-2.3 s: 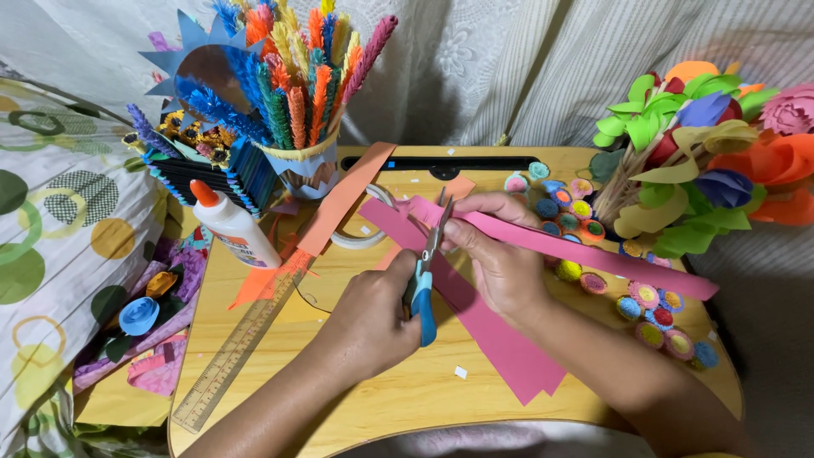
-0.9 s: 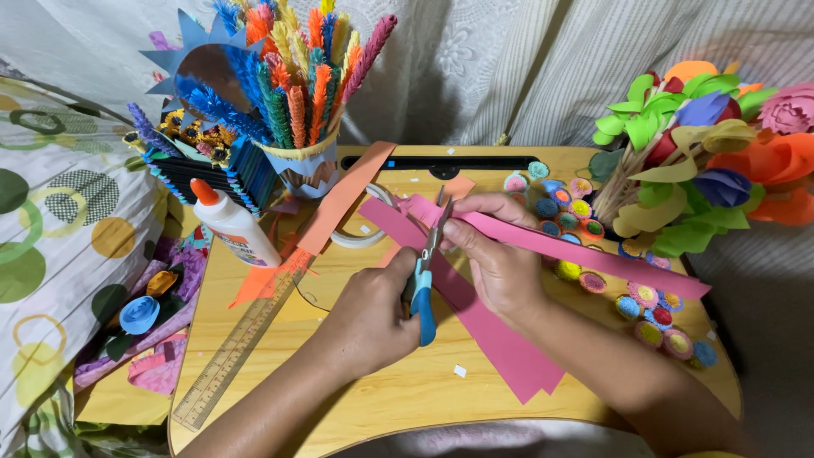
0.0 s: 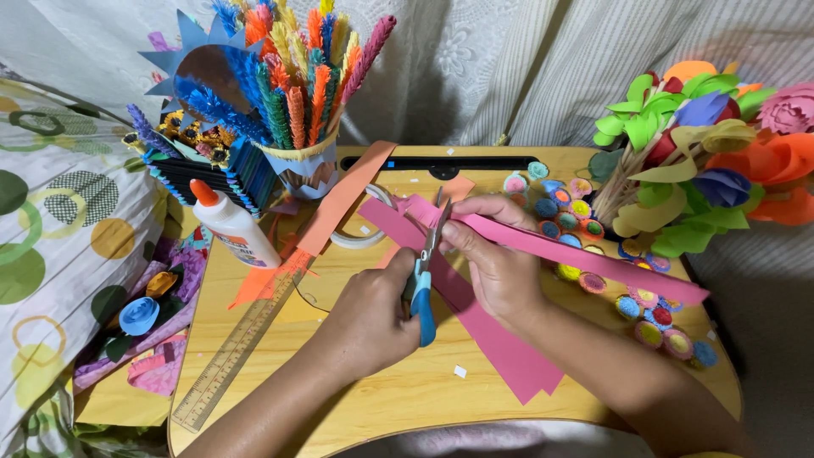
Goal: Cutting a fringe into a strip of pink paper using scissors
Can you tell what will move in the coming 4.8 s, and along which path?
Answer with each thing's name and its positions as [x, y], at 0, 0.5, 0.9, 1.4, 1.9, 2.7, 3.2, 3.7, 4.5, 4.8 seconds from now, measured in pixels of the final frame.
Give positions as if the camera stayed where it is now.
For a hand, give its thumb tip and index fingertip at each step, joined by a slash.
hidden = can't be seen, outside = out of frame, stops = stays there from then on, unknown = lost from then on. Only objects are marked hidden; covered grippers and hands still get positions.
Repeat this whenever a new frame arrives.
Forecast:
long folded pink paper strip: [556, 249] [555, 249] [557, 251] [556, 250] [556, 250] [552, 238] [552, 235] [552, 236] [544, 238] [542, 238]
left hand: [423, 305]/[419, 291] [423, 306]/[417, 293] [420, 306]/[411, 289] [420, 306]/[413, 285] [421, 304]/[412, 286] [408, 315]/[410, 271] [407, 312]/[407, 276] [409, 312]/[407, 275] [412, 311]/[412, 280] [414, 309]/[409, 285]
right hand: [443, 222]/[455, 206] [442, 224]/[453, 207] [444, 221]/[456, 204] [445, 222]/[457, 207] [442, 223]/[455, 206] [459, 219]/[461, 204] [460, 221]/[461, 206] [458, 222]/[458, 208] [445, 232]/[455, 218] [445, 232]/[455, 217]

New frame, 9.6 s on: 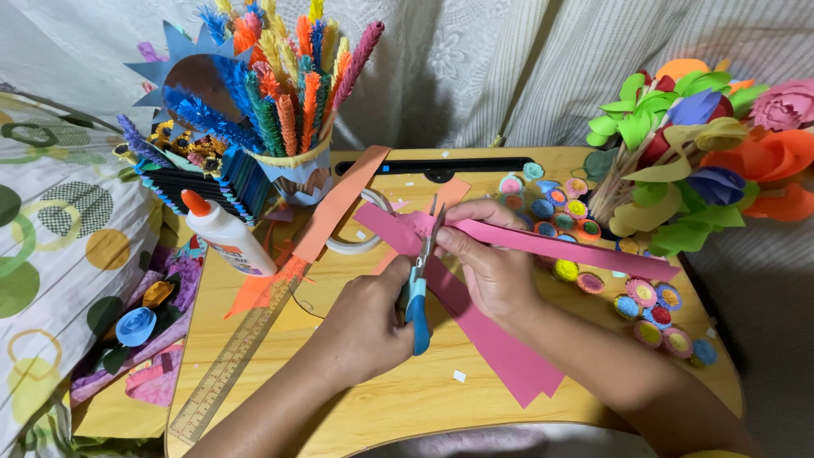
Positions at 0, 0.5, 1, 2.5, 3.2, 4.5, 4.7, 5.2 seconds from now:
left hand: [411, 318]/[414, 299] [410, 319]/[418, 296] [409, 318]/[412, 299] [408, 317]/[411, 296] [403, 314]/[404, 285] [406, 311]/[406, 287] [405, 317]/[406, 296] [406, 318]/[406, 297]

